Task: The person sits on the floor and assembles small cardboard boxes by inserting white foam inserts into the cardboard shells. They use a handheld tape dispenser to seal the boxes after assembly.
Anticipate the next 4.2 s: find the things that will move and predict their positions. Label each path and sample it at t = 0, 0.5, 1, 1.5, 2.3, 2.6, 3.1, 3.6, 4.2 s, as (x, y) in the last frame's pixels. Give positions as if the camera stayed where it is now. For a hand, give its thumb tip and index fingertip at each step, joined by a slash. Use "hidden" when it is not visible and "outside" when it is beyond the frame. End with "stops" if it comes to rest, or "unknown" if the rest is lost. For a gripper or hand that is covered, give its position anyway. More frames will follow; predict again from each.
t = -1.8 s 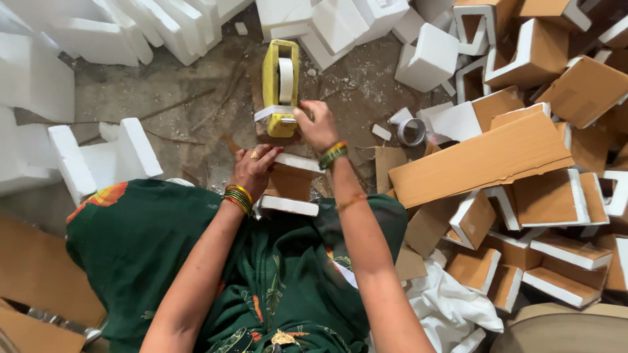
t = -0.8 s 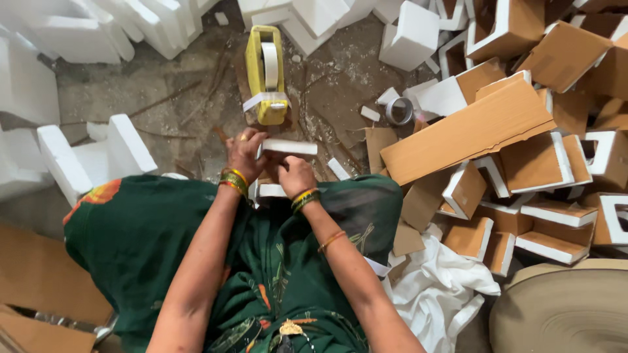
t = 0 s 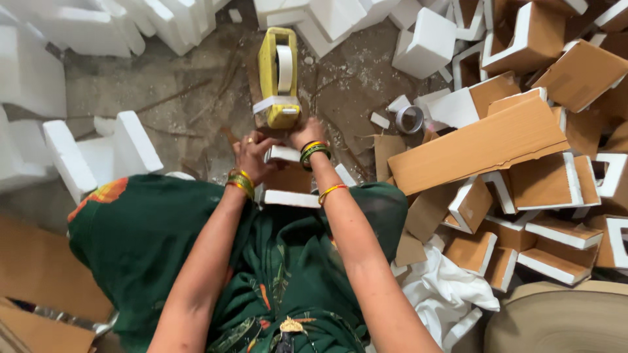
cardboard-covered U-shaped foam box: (291, 177) (293, 176) (279, 172) (283, 162) (283, 157) (286, 159) (300, 188) (302, 194) (312, 271)
left hand: (283, 166)/(279, 145) (276, 176)/(255, 159) (269, 187)/(250, 182) (269, 182)/(253, 177) (270, 181)/(264, 181) (268, 186)/(254, 172) (272, 204)/(258, 191) (268, 202)/(265, 186) (289, 248)/(315, 255)
right hand: (287, 134)/(294, 130) (292, 94)/(295, 103) (293, 195)/(292, 194) (277, 209)/(277, 204) (315, 166)/(306, 161) (325, 130)/(312, 128) (284, 132)/(277, 140) (294, 147)/(287, 151) (330, 244)/(315, 214)

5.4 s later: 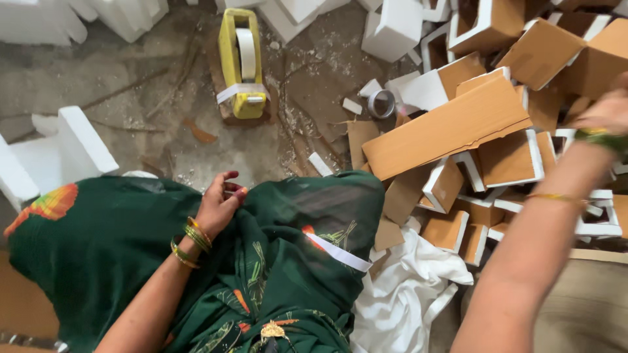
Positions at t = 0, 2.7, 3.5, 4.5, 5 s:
long cardboard strip: (444, 127) (244, 143) (226, 147) (269, 132) (262, 160)
white U-shaped foam insert: hidden hidden (291, 146) (262, 136) (254, 213)
left hand: (245, 191)/(238, 173) outside (208, 140)/(167, 115) (232, 143)/(223, 145) (242, 146)/(255, 149)
right hand: (520, 116)/(554, 125) (264, 181)/(250, 152) (269, 173)/(288, 165) (238, 179)/(250, 155) (270, 246)/(258, 225)

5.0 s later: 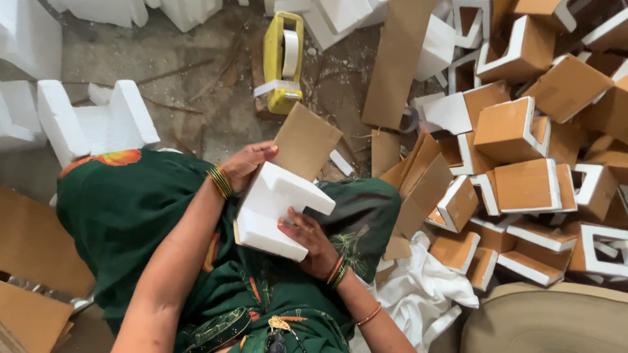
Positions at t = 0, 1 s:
long cardboard strip: (292, 162) (276, 150)
white U-shaped foam insert: (278, 211) (278, 142)
left hand: (273, 147)/(284, 151) (269, 112)/(261, 103)
right hand: (290, 245)/(282, 222) (290, 173)/(291, 155)

